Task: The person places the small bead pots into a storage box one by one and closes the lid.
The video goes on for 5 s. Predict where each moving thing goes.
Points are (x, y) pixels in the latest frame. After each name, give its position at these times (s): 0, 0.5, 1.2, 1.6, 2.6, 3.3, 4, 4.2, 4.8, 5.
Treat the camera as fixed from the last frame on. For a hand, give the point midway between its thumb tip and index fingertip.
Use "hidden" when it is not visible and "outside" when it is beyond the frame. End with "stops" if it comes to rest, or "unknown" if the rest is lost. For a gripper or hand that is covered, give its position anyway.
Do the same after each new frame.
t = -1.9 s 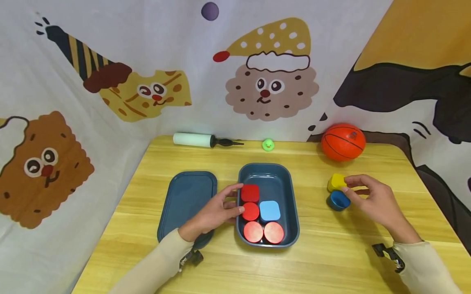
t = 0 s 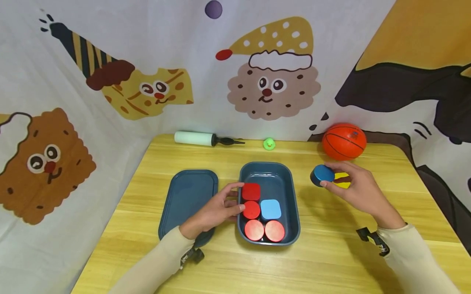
round blue bead pot: (322, 176) (291, 171) (271, 190) stops
right hand: (326, 176) (292, 172) (270, 190) (268, 194) (282, 184) (328, 169) (344, 176) stops

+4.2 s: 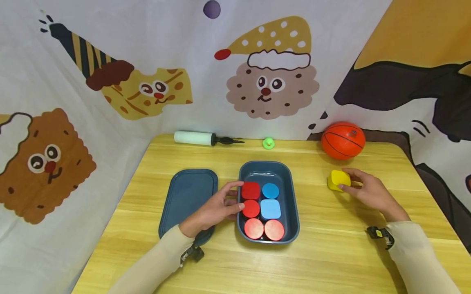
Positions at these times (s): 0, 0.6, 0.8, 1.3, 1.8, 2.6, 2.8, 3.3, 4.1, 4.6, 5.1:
square yellow bead pot: (339, 180) (340, 178) (338, 175) (324, 168) (296, 165) (264, 171) (261, 172) (257, 174) (260, 177) stops
left hand: (245, 194) (245, 195) (244, 195) (245, 195) (245, 194) (245, 194) (245, 194) (245, 194) (245, 194) (226, 194) (203, 198)
right hand: (342, 178) (343, 177) (341, 175) (327, 168) (298, 165) (264, 173) (261, 173) (259, 177) (264, 176) (247, 185) (221, 196)

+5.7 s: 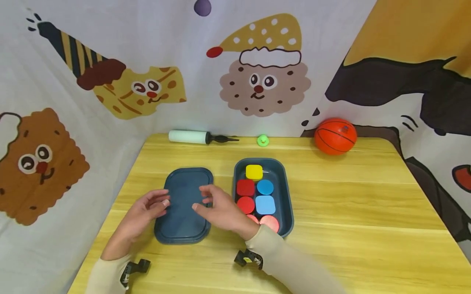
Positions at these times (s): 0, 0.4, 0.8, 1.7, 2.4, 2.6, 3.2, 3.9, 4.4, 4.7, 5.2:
dark blue storage box lid: (185, 204) (184, 204) (185, 204) (179, 193) (213, 181) (223, 180) (246, 164) (247, 168) (249, 174) (249, 178) (253, 185)
left hand: (168, 197) (159, 203) (159, 206) (150, 199) (184, 187) (192, 186) (214, 180) (220, 167) (218, 162) (219, 163) (223, 168)
right hand: (196, 198) (199, 203) (207, 201) (205, 196) (246, 169) (255, 162) (279, 149) (284, 168) (287, 169) (283, 174) (282, 182)

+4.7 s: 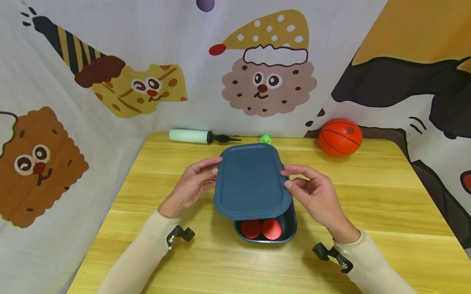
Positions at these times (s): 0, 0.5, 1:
dark blue storage box lid: (252, 181) (255, 188) (264, 196)
left hand: (220, 164) (224, 170) (236, 182)
right hand: (287, 178) (285, 185) (291, 194)

